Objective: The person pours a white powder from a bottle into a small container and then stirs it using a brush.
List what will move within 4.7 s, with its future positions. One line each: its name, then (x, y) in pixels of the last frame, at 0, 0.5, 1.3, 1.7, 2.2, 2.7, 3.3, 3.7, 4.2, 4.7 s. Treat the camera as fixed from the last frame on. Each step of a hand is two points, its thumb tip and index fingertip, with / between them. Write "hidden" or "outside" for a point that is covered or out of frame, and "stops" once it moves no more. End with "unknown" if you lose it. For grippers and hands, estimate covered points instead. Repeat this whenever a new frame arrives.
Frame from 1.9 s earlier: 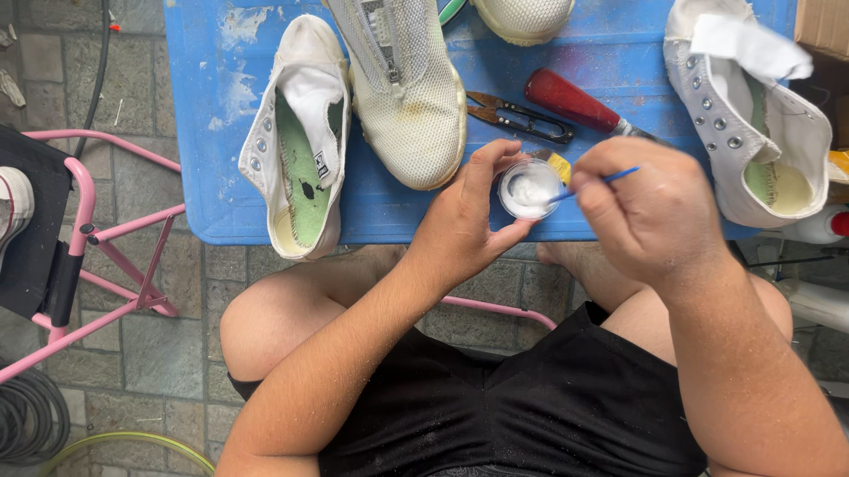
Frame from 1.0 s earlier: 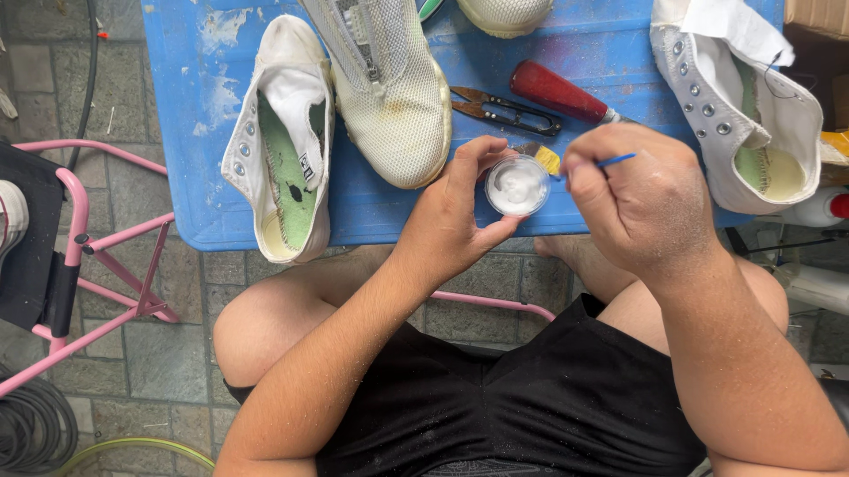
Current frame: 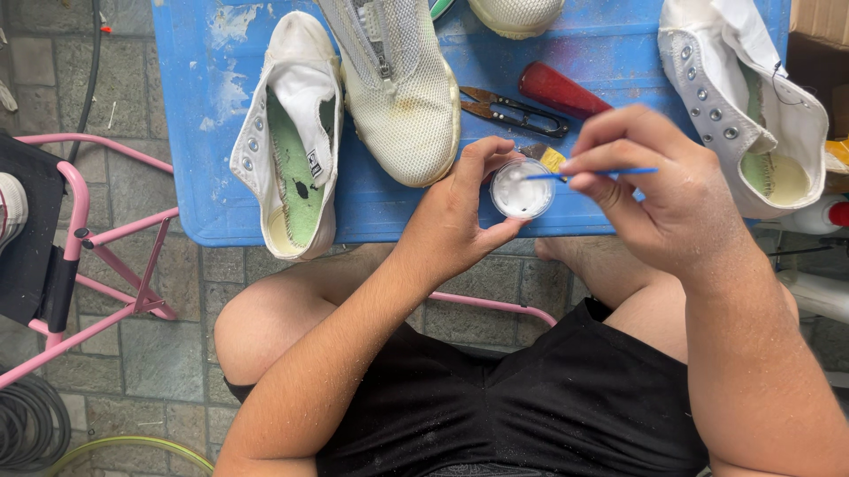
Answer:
thin blue paintbrush: (588, 174) (574, 182) (573, 162) (575, 180) (574, 188) (579, 173) (577, 172) (574, 167) (583, 157) (583, 173)
right hand: (566, 176)/(570, 167) (560, 174)/(562, 169) (548, 167)/(554, 165) (559, 165)/(562, 165) (559, 171)/(559, 174) (560, 167)/(561, 169) (555, 162)/(554, 165) (550, 173)/(547, 166) (559, 162)/(549, 157) (564, 161)/(550, 155)

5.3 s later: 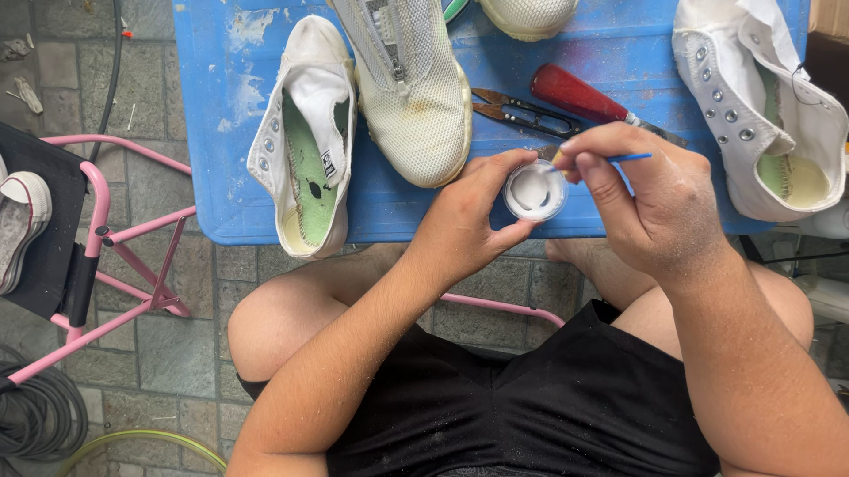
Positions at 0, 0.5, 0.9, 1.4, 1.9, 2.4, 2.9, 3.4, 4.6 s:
thin blue paintbrush: (594, 162) (590, 179) (592, 175) (593, 174) (595, 174) (594, 175) (603, 174) (608, 174) (600, 162)
left hand: (538, 223)/(532, 154) (514, 245)/(501, 175) (449, 192)/(434, 152) (442, 196)/(440, 167) (432, 189)/(440, 165) (443, 200)/(434, 176) (476, 211)/(461, 196) (545, 220)/(521, 140) (539, 221)/(510, 143)
right hand: (575, 160)/(560, 162) (575, 168)/(564, 167) (578, 165)/(567, 167) (579, 164)/(568, 167) (581, 167)/(570, 170) (578, 168)/(567, 171) (581, 168)/(586, 166) (582, 176)/(588, 174) (576, 166)/(580, 167)

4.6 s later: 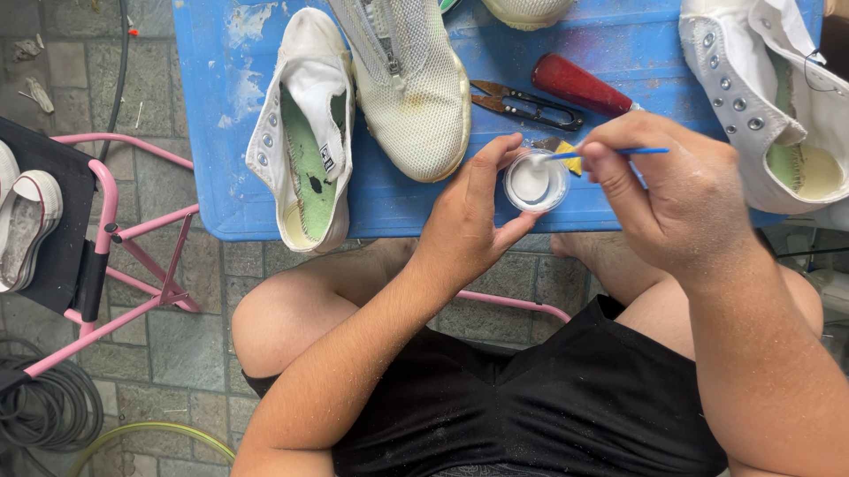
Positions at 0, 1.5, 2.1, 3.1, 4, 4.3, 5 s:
thin blue paintbrush: (602, 154) (605, 156) (610, 150) (604, 159) (611, 147) (593, 170) (612, 156)
right hand: (578, 158)/(581, 159) (592, 149)/(588, 158) (596, 140)/(589, 151) (596, 137)/(592, 151) (587, 144)/(582, 153) (577, 171)/(575, 177) (577, 153)/(574, 162)

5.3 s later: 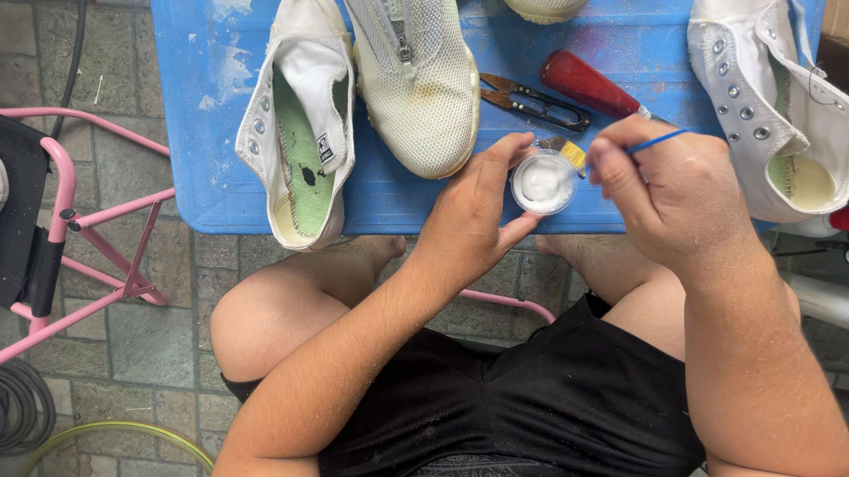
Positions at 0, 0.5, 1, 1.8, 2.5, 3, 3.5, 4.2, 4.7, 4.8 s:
thin blue paintbrush: (625, 151) (606, 167) (601, 188) (628, 147) (622, 152) (621, 149) (617, 168) (607, 163) (617, 157) (600, 166)
right hand: (584, 152)/(583, 157) (574, 162)/(575, 163) (570, 182)/(573, 179) (595, 154)/(585, 160) (582, 159)/(579, 162) (580, 148)/(576, 152) (587, 155)/(581, 162) (577, 165)/(573, 165) (576, 158)/(574, 160) (571, 169)/(568, 167)

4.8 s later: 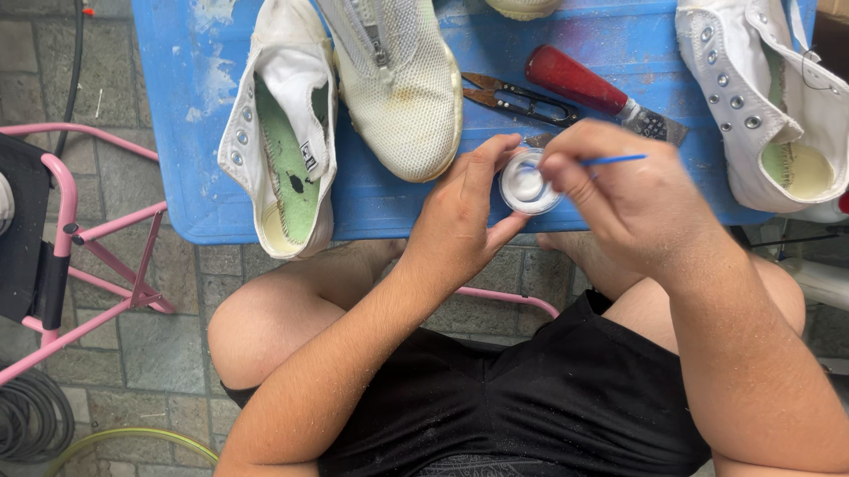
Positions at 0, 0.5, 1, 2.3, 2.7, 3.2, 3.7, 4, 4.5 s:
thin blue paintbrush: (585, 162) (596, 152) (603, 148) (594, 170) (610, 162) (590, 174) (582, 183) (594, 172) (581, 182)
right hand: (555, 166)/(553, 164) (563, 160)/(560, 161) (573, 148)/(570, 151) (573, 170)/(566, 170) (572, 162)/(572, 163) (568, 168)/(567, 167) (548, 184)/(554, 178) (555, 173)/(565, 173) (560, 171)/(560, 168)

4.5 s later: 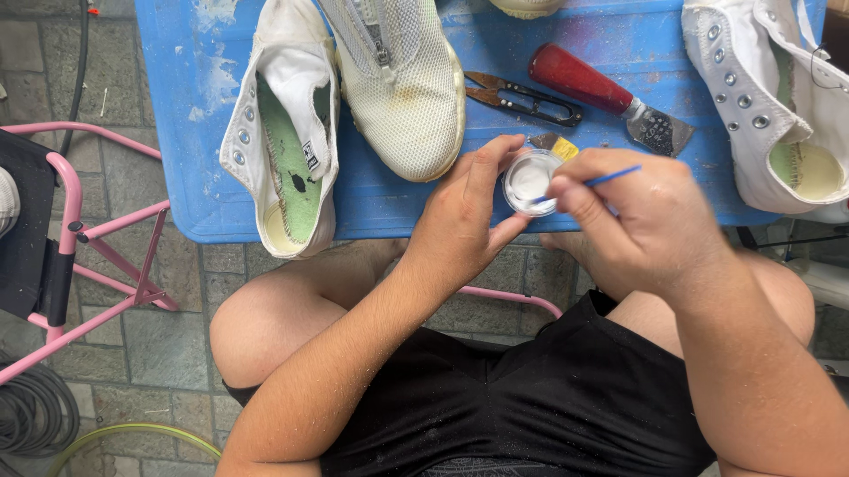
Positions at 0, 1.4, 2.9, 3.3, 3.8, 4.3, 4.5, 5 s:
thin blue paintbrush: (585, 184) (625, 143) (600, 150) (606, 146) (605, 152) (603, 168) (611, 151) (590, 177)
right hand: (563, 173)/(563, 170) (585, 151)/(579, 156) (571, 144)/(572, 151) (563, 152)/(566, 155) (565, 154)/(570, 157) (562, 173)/(564, 172) (570, 156)/(576, 156) (564, 173)/(565, 170)

